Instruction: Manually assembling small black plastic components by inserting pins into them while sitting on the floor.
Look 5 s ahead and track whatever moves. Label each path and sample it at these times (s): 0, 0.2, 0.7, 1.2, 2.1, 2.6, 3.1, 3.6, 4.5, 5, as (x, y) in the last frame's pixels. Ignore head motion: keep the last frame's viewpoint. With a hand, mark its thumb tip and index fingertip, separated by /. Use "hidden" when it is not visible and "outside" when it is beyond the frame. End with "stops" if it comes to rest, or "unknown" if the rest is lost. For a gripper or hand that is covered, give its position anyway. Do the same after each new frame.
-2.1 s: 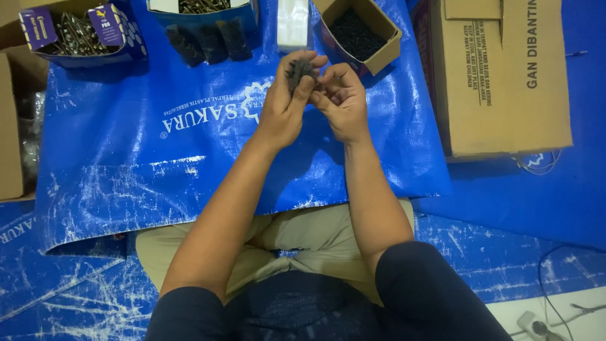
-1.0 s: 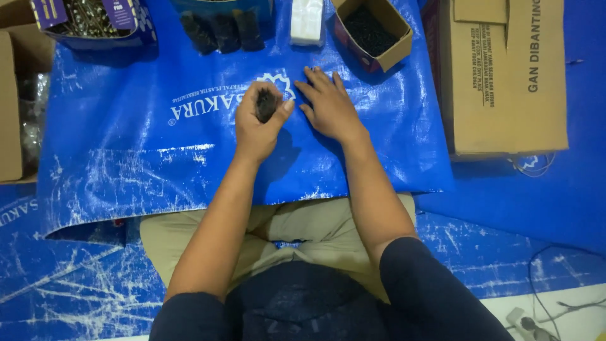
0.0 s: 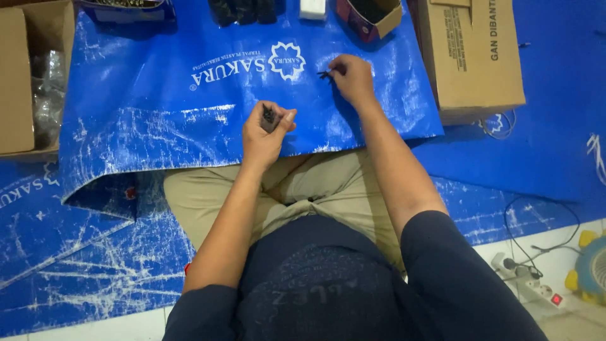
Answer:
small clear bag of black pins: (270, 118) (275, 123) (290, 124) (294, 113) (284, 103) (279, 109) (279, 114) (285, 115) (286, 106) (284, 108)
small black pin: hidden hidden hidden hidden hidden hidden hidden (330, 45) (296, 83) (286, 98)
left hand: (292, 116)/(281, 116) (296, 119)/(288, 120) (312, 128)/(303, 117) (309, 114)/(307, 102) (296, 106)/(295, 92) (301, 108)/(294, 100) (304, 113)/(291, 112) (306, 114)/(298, 109) (309, 106)/(300, 97) (308, 110)/(299, 95)
right hand: (334, 75)/(331, 67) (337, 65)/(339, 56) (290, 116)/(288, 101) (310, 117)/(299, 100) (318, 70)/(317, 60) (325, 66)/(315, 61) (325, 66)/(326, 61) (331, 53)/(333, 48) (296, 90)/(293, 80) (296, 105)/(294, 101)

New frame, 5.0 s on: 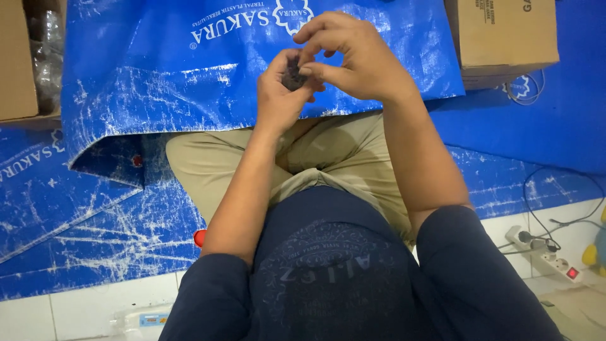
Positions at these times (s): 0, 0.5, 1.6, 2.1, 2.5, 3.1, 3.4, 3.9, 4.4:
small clear bag of black pins: (294, 75) (301, 61) (277, 73) (280, 77) (284, 80) (284, 85) (286, 83) (285, 89) (287, 88)
small black pin: (296, 63) (306, 41) hidden hidden hidden hidden hidden hidden hidden
small black pin: (337, 37) (337, 37) (337, 37) (332, 25) (328, 17) (313, 19) hidden hidden hidden
left hand: (320, 77)/(310, 60) (311, 81)/(299, 56) (292, 72)/(285, 54) (305, 75)/(294, 64) (310, 78)/(298, 64) (311, 83)/(296, 64) (311, 81)/(303, 72) (311, 84)/(303, 78) (312, 85)/(303, 81)
right hand: (307, 70)/(306, 65) (320, 73)/(323, 22) (327, 65)/(330, 65) (338, 27)/(325, 6) (335, 29)/(328, 26) (317, 26)/(322, 12) (297, 49)/(297, 36) (337, 58)/(336, 57) (331, 38)/(322, 24)

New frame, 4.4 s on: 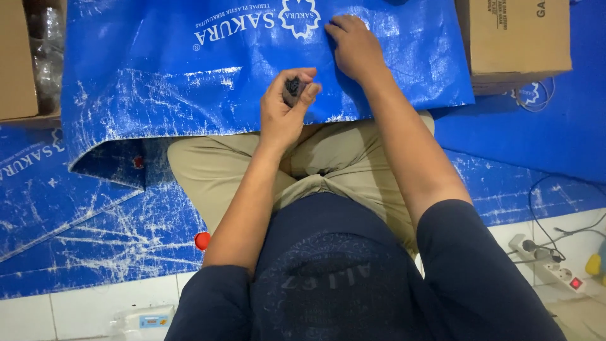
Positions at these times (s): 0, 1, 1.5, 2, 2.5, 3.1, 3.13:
small clear bag of black pins: (293, 91) (293, 92) (298, 89) (295, 89) (296, 90) (299, 78) (302, 78)
small black pin: (338, 32) (343, 40) (305, 41) hidden hidden hidden hidden
left hand: (318, 88)/(309, 84) (321, 92)/(311, 79) (326, 90)/(308, 68) (323, 89)/(310, 72) (323, 98)/(301, 60) (303, 85)/(307, 64) (306, 86)/(308, 64)
right hand: (338, 39)/(328, 25) (346, 45)/(342, 37) (319, 56)/(317, 45) (317, 71)/(312, 64) (307, 93)/(307, 86) (320, 118)/(316, 51) (318, 114)/(315, 51)

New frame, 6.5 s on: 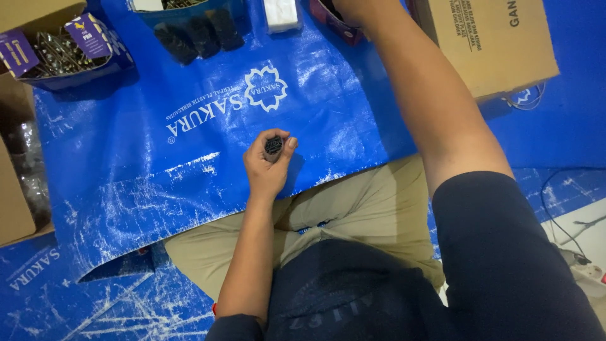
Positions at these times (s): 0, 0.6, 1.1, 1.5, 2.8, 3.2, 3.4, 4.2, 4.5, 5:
small clear bag of black pins: (273, 149) (275, 151) (275, 150) (274, 150) (270, 151) (243, 171) (239, 174) (239, 179) stops
small black pin: hidden hidden hidden hidden hidden hidden hidden hidden (271, 84) (286, 81)
left hand: (292, 137)/(286, 136) (294, 140)/(288, 137) (294, 138)/(288, 141) (293, 139)/(288, 142) (288, 145)/(282, 143) (261, 163)/(254, 160) (257, 166)/(250, 163) (259, 172)/(251, 165) (265, 180)/(250, 175) (266, 175)/(246, 162)

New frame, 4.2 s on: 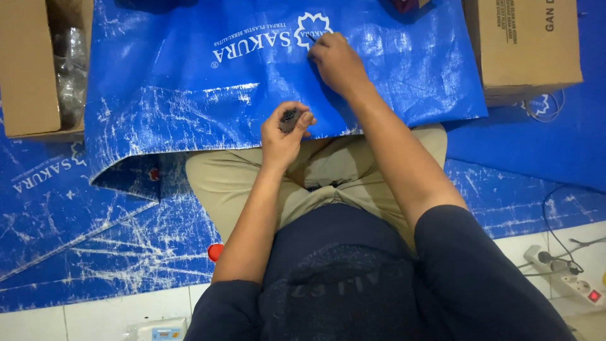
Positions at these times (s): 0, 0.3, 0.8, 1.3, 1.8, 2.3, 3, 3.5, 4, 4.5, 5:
small clear bag of black pins: (290, 120) (294, 125) (297, 117) (306, 114) (307, 114) (310, 105) (313, 101) (287, 109) (292, 115) (293, 113) (300, 113)
small black pin: hidden (324, 50) (343, 46) (308, 88) hidden hidden (360, 65) (360, 65) hidden hidden hidden
small black pin: hidden (332, 89) (332, 89) (332, 89) (332, 89) (332, 89) (332, 89) (332, 89) (330, 63) (329, 60) (328, 56)
left hand: (311, 117)/(304, 109) (316, 124)/(302, 118) (323, 117)/(306, 100) (331, 117)/(316, 97) (334, 116)/(319, 95) (319, 115)/(309, 92) (311, 103)/(314, 85) (308, 100)/(297, 89) (311, 110)/(308, 99) (311, 108)/(306, 97) (325, 113)/(316, 102)
right hand: (316, 57)/(312, 55) (333, 52)/(326, 46) (346, 49)/(350, 35) (315, 99)/(323, 85) (312, 109)/(316, 98) (324, 101)/(326, 84) (318, 119)/(321, 94) (306, 136)/(307, 124) (337, 79)/(333, 67) (335, 77)/(324, 43) (326, 66)/(317, 64)

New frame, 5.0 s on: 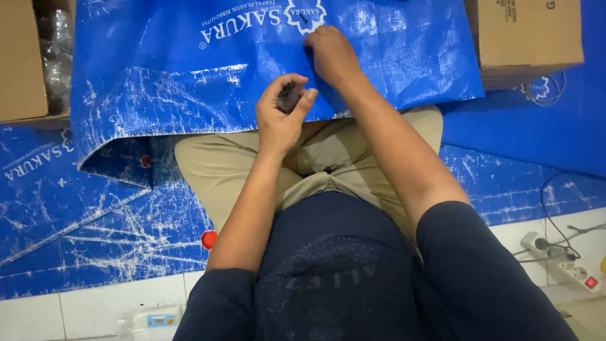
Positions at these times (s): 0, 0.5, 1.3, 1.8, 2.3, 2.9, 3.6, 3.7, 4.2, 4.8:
small clear bag of black pins: (289, 97) (288, 101) (289, 99) (294, 97) (287, 93) (295, 84) (288, 95) (284, 93) (267, 99) (273, 96)
small black pin: (319, 37) (317, 33) (291, 79) hidden hidden hidden hidden hidden hidden hidden
left hand: (315, 96)/(305, 85) (317, 101)/(302, 87) (313, 96)/(301, 85) (299, 109)/(295, 75) (307, 101)/(288, 80) (299, 94)/(293, 69) (296, 97)/(291, 81) (304, 108)/(286, 73) (288, 95)/(274, 85) (297, 96)/(284, 82)
right hand: (318, 50)/(308, 48) (325, 39)/(324, 28) (301, 83)/(291, 69) (306, 92)/(302, 88) (311, 111)/(296, 62) (298, 106)/(298, 66) (298, 112)/(307, 56) (294, 114)/(308, 54) (318, 73)/(315, 64) (299, 29)/(291, 11)

